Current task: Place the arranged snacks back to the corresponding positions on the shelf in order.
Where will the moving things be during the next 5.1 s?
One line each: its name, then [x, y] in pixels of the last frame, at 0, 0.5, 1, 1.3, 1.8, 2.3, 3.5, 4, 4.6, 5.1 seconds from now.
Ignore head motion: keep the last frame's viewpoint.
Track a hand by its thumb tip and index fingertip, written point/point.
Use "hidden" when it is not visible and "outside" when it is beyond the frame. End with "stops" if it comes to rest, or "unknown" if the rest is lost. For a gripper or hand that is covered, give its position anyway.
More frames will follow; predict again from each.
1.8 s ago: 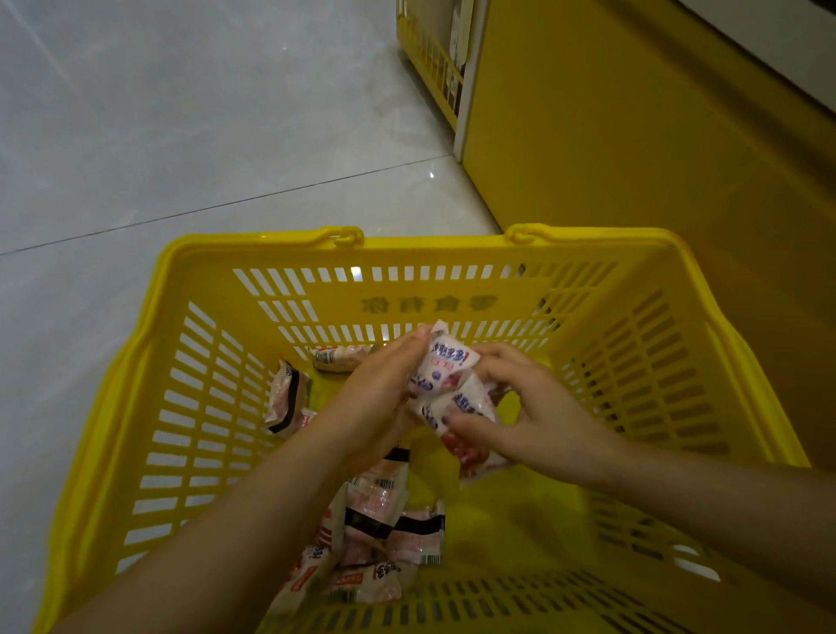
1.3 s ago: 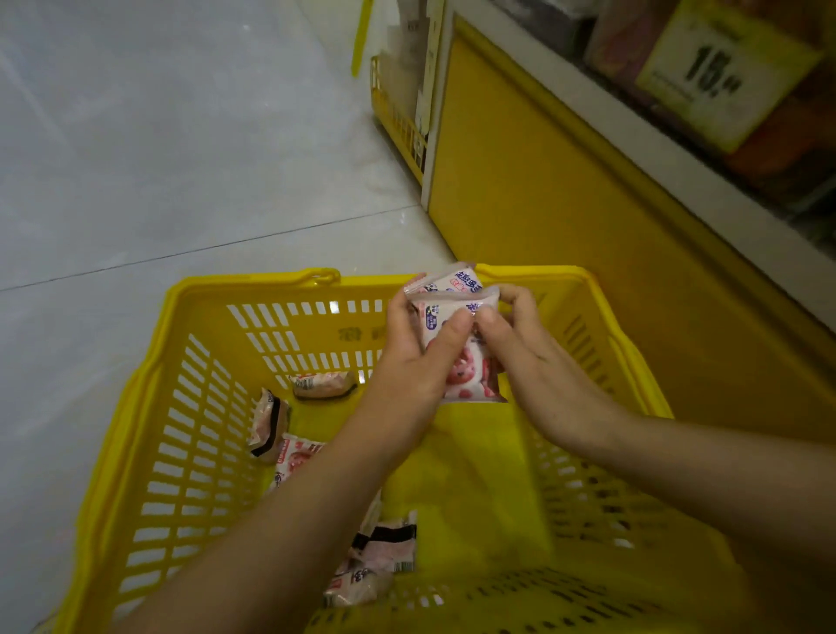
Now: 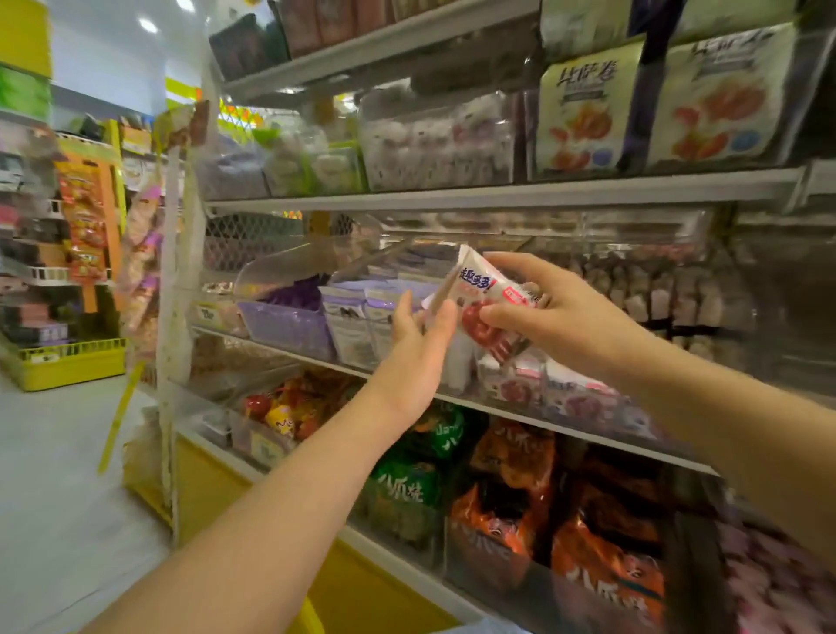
bunch of pink snack packets: [481, 307] [532, 291] [556, 315] [551, 302] [559, 311] [504, 316] hidden hidden hidden hidden
left hand: [455, 299]/[421, 284] [536, 320]/[538, 292] [558, 329]/[554, 289] [544, 316]/[554, 277] [550, 319]/[568, 287] [454, 333]/[467, 314] outside outside outside outside
right hand: [478, 311]/[475, 252] [530, 303]/[543, 268] [557, 345]/[544, 285] [544, 328]/[545, 284] [557, 329]/[558, 298] [486, 321]/[480, 307] outside outside outside outside

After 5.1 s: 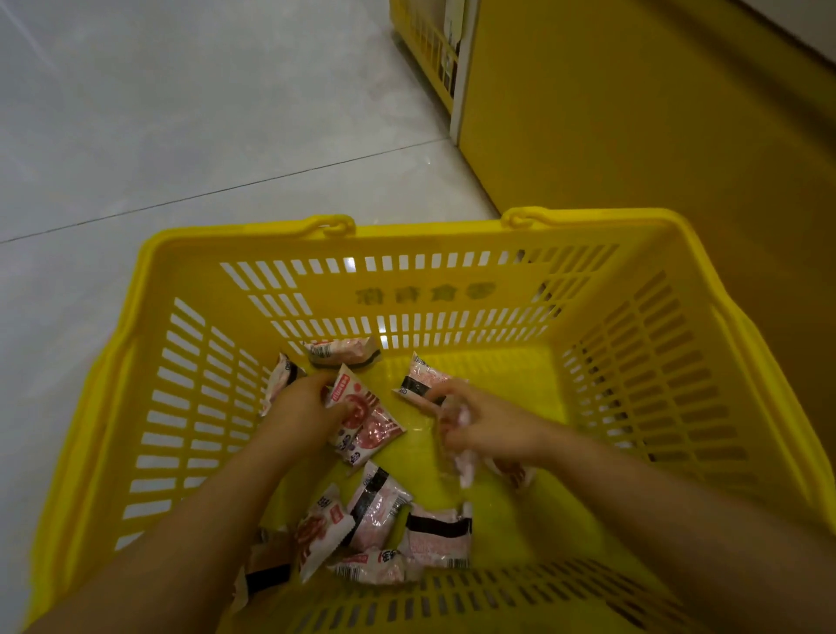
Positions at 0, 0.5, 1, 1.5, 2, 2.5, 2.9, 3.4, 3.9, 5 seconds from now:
bunch of pink snack packets: [361, 416] [354, 400] [358, 410] [365, 427] [384, 452] [403, 415] [397, 425] [416, 456] [474, 387] hidden
pair of pink snack packets: [470, 444] [503, 433] [495, 453] [485, 449] [463, 433] [464, 477] [419, 475] [416, 483] hidden hidden
left hand: [350, 399]/[346, 375] [341, 381]/[340, 361] [352, 391]/[346, 377] [359, 419]/[363, 402] [378, 461]/[385, 414] [411, 424]/[405, 378] [395, 441]/[397, 390] [398, 442]/[412, 442] [449, 347]/[457, 355] unknown
right hand: [441, 444]/[420, 398] [510, 431]/[499, 395] [484, 474]/[499, 408] [479, 469]/[480, 404] [466, 441]/[451, 373] [476, 479]/[457, 449] [448, 508]/[429, 466] [420, 498]/[393, 410] [455, 433]/[470, 327] unknown

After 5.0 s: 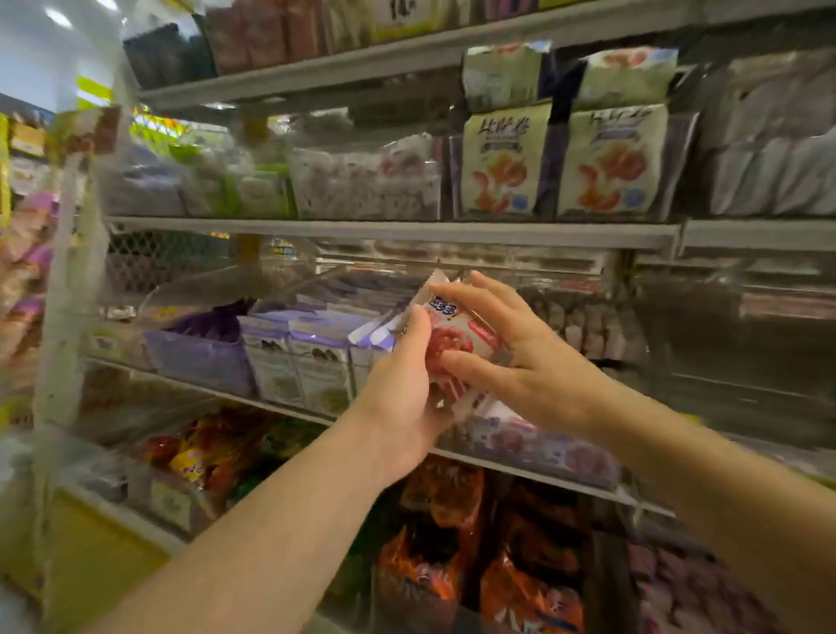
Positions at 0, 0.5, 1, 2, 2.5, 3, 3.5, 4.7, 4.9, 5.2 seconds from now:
bunch of pink snack packets: [451, 342] [537, 340] [548, 369] [547, 357] [523, 353] hidden hidden hidden hidden hidden
left hand: [418, 305]/[482, 311] [514, 334]/[511, 342] [544, 388]/[537, 337] [537, 361]/[555, 325] [493, 366]/[495, 335] outside/[98, 622] outside outside outside outside
right hand: [437, 356]/[423, 286] [519, 340]/[518, 305] [559, 397]/[522, 329] [545, 368]/[545, 338] [531, 337]/[524, 310] outside/[97, 630] outside outside outside outside

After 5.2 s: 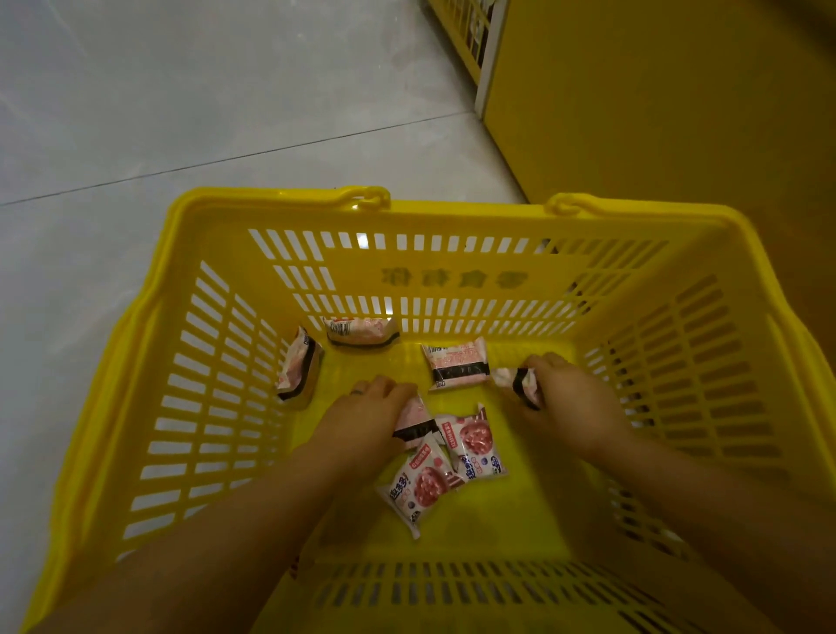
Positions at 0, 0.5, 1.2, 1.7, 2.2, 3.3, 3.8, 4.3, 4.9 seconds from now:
pink snack packet: [520, 384] [482, 435] [475, 478] [492, 440] [483, 425] [488, 411] outside hidden hidden
pink snack packet: [413, 421] [394, 444] [385, 438] [418, 498] [424, 499] [423, 440] [498, 269] hidden hidden
pink snack packet: [470, 444] [470, 444] [440, 454] hidden hidden hidden hidden hidden hidden
left hand: [414, 439]/[418, 379] [407, 468]/[407, 421] [391, 437]/[388, 427] [424, 475]/[421, 455] [401, 525]/[406, 469] [431, 460]/[419, 401] [600, 265]/[575, 258] unknown
right hand: [508, 396]/[519, 381] [495, 446]/[476, 416] [479, 472]/[449, 435] [497, 450]/[493, 418] [491, 436]/[487, 396] [488, 430]/[490, 392] [783, 338]/outside unknown

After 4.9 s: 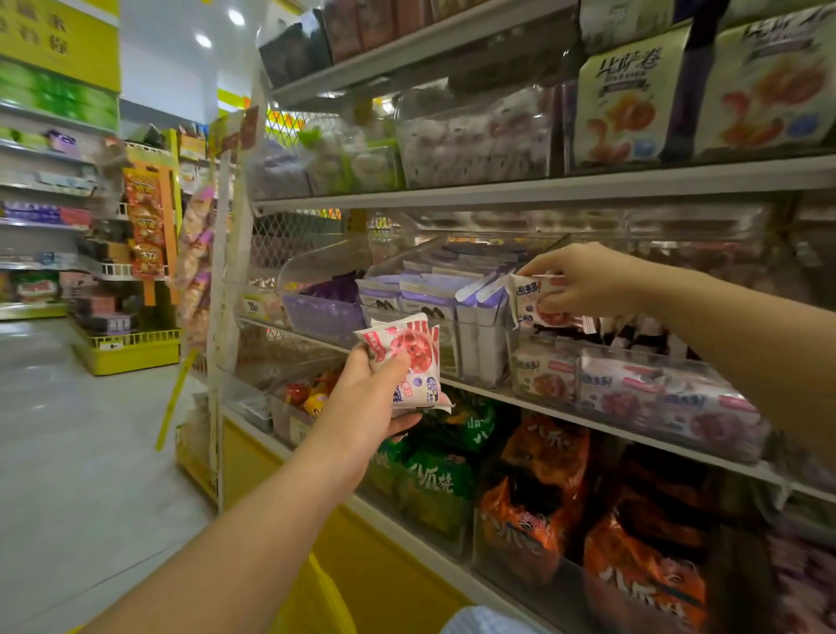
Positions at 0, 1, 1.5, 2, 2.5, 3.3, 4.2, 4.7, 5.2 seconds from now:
pink snack packet: [406, 363] [614, 301] [617, 318] [622, 328] [608, 330] hidden hidden hidden hidden
left hand: [403, 353]/[405, 348] [632, 307]/[612, 255] [567, 349]/[562, 290] [564, 351]/[563, 289] [564, 355]/[558, 288] [266, 536]/[281, 495] outside outside outside
right hand: [533, 302]/[511, 272] [607, 321]/[564, 245] [606, 311]/[605, 282] [618, 335]/[603, 311] [614, 327]/[600, 314] [310, 512]/[307, 508] outside outside outside

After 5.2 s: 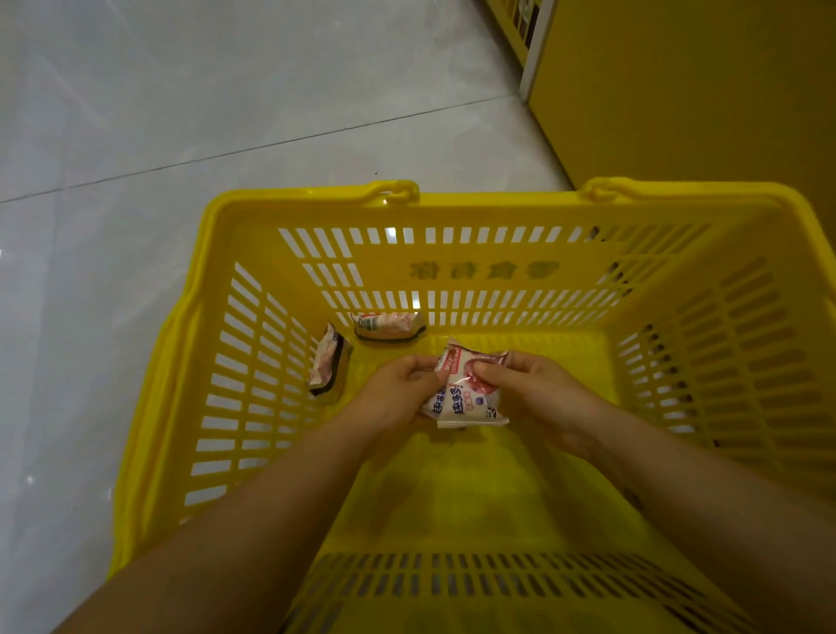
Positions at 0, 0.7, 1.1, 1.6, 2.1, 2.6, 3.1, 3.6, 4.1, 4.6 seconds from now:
pink snack packet: [470, 387] [545, 381] [536, 380] [542, 393] [549, 418] [538, 360] [597, 345] hidden hidden hidden
pink snack packet: [435, 396] [538, 410] [531, 411] [532, 414] [540, 397] hidden hidden hidden hidden hidden
pink snack packet: [388, 327] [402, 328] [413, 370] [423, 372] [392, 423] [388, 447] [487, 370] hidden hidden hidden
pink snack packet: [328, 361] [372, 394] [397, 413] [391, 416] hidden hidden hidden hidden hidden hidden
left hand: [447, 374]/[451, 368] [390, 362]/[397, 333] [405, 388]/[399, 366] [416, 388]/[424, 334] [367, 428]/[406, 382] [370, 448]/[387, 401] [530, 355]/[518, 346] unknown
right hand: [470, 370]/[469, 374] [552, 360]/[566, 353] [542, 363]/[543, 361] [555, 379]/[547, 334] [562, 440]/[540, 376] [530, 374]/[541, 337] [571, 364]/[582, 310] unknown

